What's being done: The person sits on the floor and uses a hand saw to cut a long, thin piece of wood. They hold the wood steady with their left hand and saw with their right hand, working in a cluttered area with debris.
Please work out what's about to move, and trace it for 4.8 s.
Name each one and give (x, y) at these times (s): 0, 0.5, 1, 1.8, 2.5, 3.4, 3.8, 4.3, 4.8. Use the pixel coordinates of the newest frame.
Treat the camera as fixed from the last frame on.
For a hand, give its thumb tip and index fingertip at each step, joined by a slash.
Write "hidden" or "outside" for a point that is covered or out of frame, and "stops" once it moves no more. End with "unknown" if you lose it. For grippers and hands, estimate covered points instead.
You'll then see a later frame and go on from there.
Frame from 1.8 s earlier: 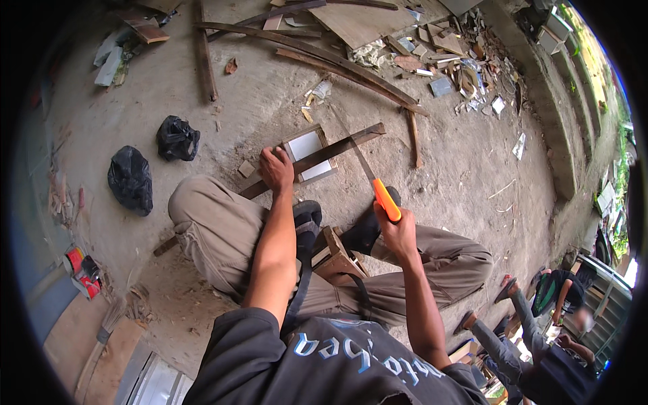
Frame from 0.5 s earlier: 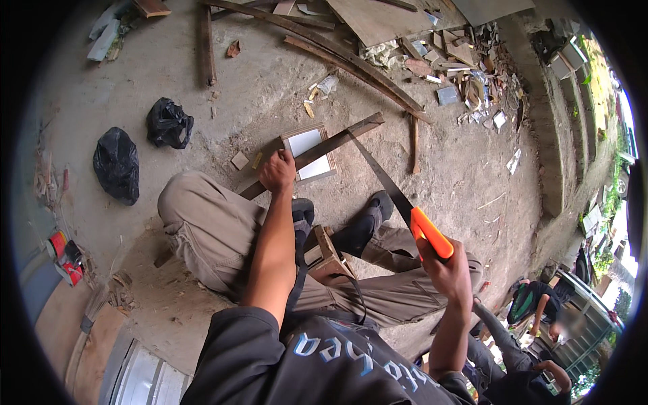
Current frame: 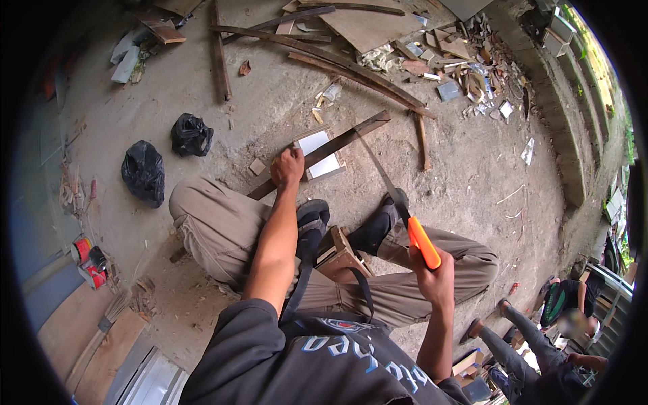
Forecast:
hand saw with orange handle: (401, 209) (395, 212) (374, 156) (377, 166) (371, 158) (369, 162) (386, 167) (363, 180) (354, 193)
long thin dark wood strip: (280, 177) (276, 180) (285, 181) (283, 184) (286, 184) (276, 178) (258, 169) (258, 174) (266, 177)
left hand: (295, 150)/(292, 160) (286, 141)/(288, 156) (304, 147)/(297, 159) (297, 147)/(294, 160) (295, 148)/(293, 163) (309, 169)/(290, 159) (317, 162)/(302, 146) (300, 171)/(288, 157) (299, 139)/(288, 147)
right hand: (413, 250)/(413, 250) (406, 250)/(413, 254) (381, 176)/(393, 184) (393, 196)/(403, 202) (381, 179)/(389, 187) (379, 188)/(384, 191) (391, 194)/(392, 193) (370, 202)/(374, 203) (348, 214)/(354, 224)

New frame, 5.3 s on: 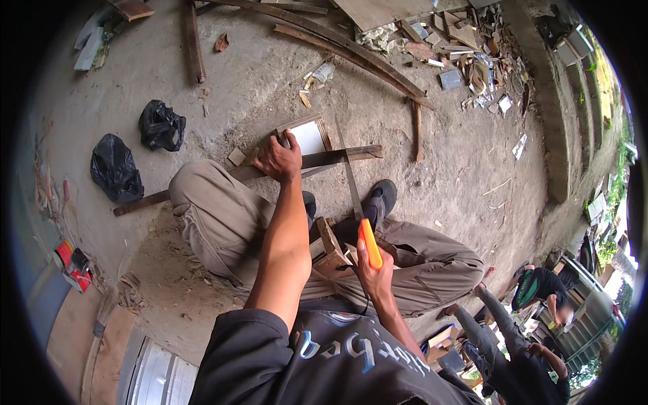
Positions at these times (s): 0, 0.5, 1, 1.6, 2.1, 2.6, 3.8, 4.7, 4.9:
hand saw with orange handle: (358, 211) (357, 182) (355, 185) (357, 185) (355, 187) (366, 185) (388, 226) (384, 238) (371, 177)
long thin dark wood strip: (253, 171) (257, 173) (255, 170) (245, 167) (237, 156) (262, 157) (267, 164) stops
left hand: (288, 131)/(274, 139) (290, 129)/(275, 138) (287, 127)/(272, 135) (276, 132)/(267, 147) (277, 123)/(266, 127) (317, 122)/(299, 108) stops
right hand: (360, 242)/(360, 254) (359, 203)/(362, 220) (354, 208)/(358, 220) (356, 207)/(357, 217) (354, 207)/(352, 218) (364, 208)/(364, 220) (393, 257)/(393, 269) (384, 271)/(386, 277) (373, 206)/(375, 218)

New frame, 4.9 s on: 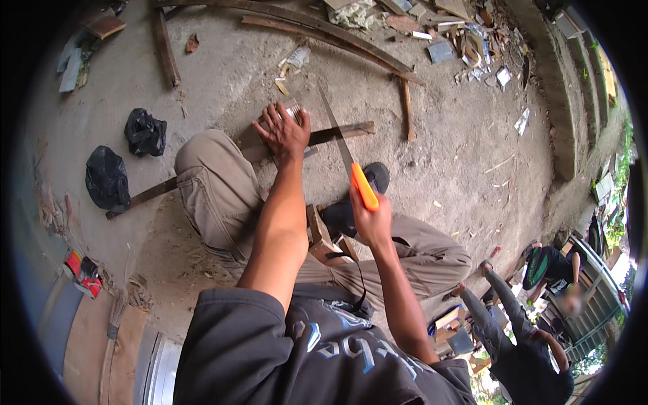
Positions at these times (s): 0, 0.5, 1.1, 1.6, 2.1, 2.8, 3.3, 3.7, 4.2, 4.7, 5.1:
hand saw with orange handle: (350, 164) (360, 207) (372, 236) (379, 225) (372, 226) (354, 181) (359, 180) (370, 204) (375, 201) (385, 186) (387, 169)
left hand: (299, 112)/(276, 103) (297, 111)/(276, 103) (297, 107)/(276, 101) (295, 107)/(276, 102) (294, 108)/(277, 103) (295, 107)/(277, 101) (298, 103)/(277, 100) (297, 107)/(277, 102) (293, 107)/(277, 103) (292, 106)/(275, 102) (318, 129)/(310, 107)
right hand: (354, 195)/(358, 206) (360, 242)/(363, 250) (374, 272)/(376, 277) (381, 262)/(383, 267) (376, 261)/(378, 265) (356, 207)/(359, 216) (360, 208)/(363, 216) (371, 236)/(374, 244) (372, 229)/(376, 236) (377, 219)/(381, 228) (372, 200)/(374, 207)

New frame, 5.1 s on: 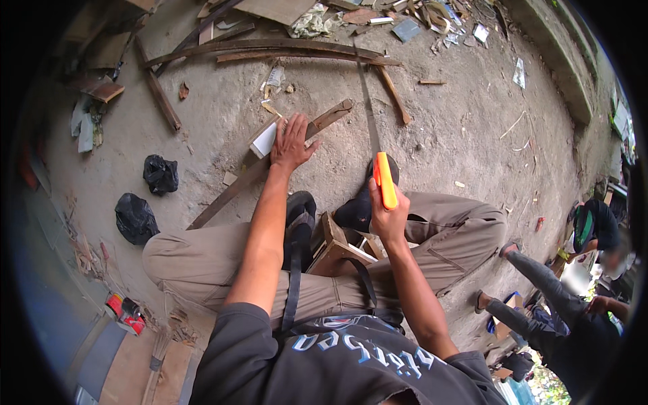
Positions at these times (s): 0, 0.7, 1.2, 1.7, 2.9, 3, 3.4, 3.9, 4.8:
hand saw with orange handle: (377, 150) (350, 217) (356, 206) (351, 209) (354, 213) (353, 218) (354, 205) (366, 202) (350, 176)
left hand: (314, 137)/(301, 118) (299, 152)/(292, 135) (302, 167)/(278, 130) (292, 168)/(278, 127) (287, 140)/(267, 134) (275, 135)/(254, 134) (264, 128)/(243, 135) (271, 132)/(249, 140) (273, 131)/(251, 140)
right hand: (370, 184)/(376, 192) (350, 247)/(360, 251) (355, 237)/(363, 243) (352, 239)/(361, 245) (354, 244)/(366, 250) (354, 248)/(365, 255) (360, 239)/(372, 246) (379, 246)/(389, 247) (371, 212)/(380, 205)

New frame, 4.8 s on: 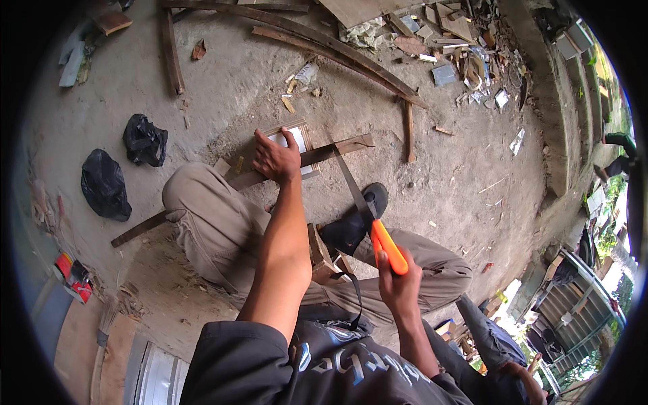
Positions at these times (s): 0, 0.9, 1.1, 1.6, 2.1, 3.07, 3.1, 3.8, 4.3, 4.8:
hand saw with orange handle: (368, 217) (363, 203) (374, 240) (377, 242) (368, 236) (351, 210) (349, 212) (351, 206) (359, 236) (351, 198)
left hand: (283, 130)/(256, 131) (282, 129)/(255, 131) (281, 129)/(254, 132) (278, 128)/(252, 131) (274, 128)/(248, 131) (281, 133)/(249, 131) (282, 133)/(251, 131) (324, 169)/(316, 127) (325, 165)/(312, 139) (324, 167)/(312, 144)
right hand: (381, 256)/(388, 249) (374, 234)/(382, 235) (383, 269)/(390, 266) (383, 275)/(393, 269) (366, 264)/(378, 258) (351, 236)/(357, 248) (348, 236)/(355, 248) (352, 230)/(357, 242) (358, 268)/(360, 279) (352, 220)/(353, 233)

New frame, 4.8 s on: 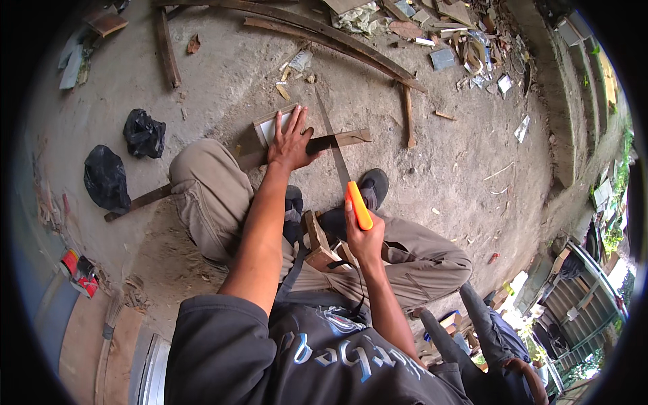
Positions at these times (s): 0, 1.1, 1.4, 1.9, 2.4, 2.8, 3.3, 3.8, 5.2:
hand saw with orange handle: (346, 180) (350, 208) (353, 212) (346, 196) (353, 171) (366, 230) (344, 165) (354, 223) (357, 197)
right hand: (347, 202)/(349, 216) (351, 239)/(354, 247) (357, 239)/(359, 246) (346, 223)/(350, 232) (355, 199)/(356, 208) (368, 259)/(369, 259) (347, 193)/(351, 203) (367, 261)/(370, 263) (360, 233)/(364, 237)

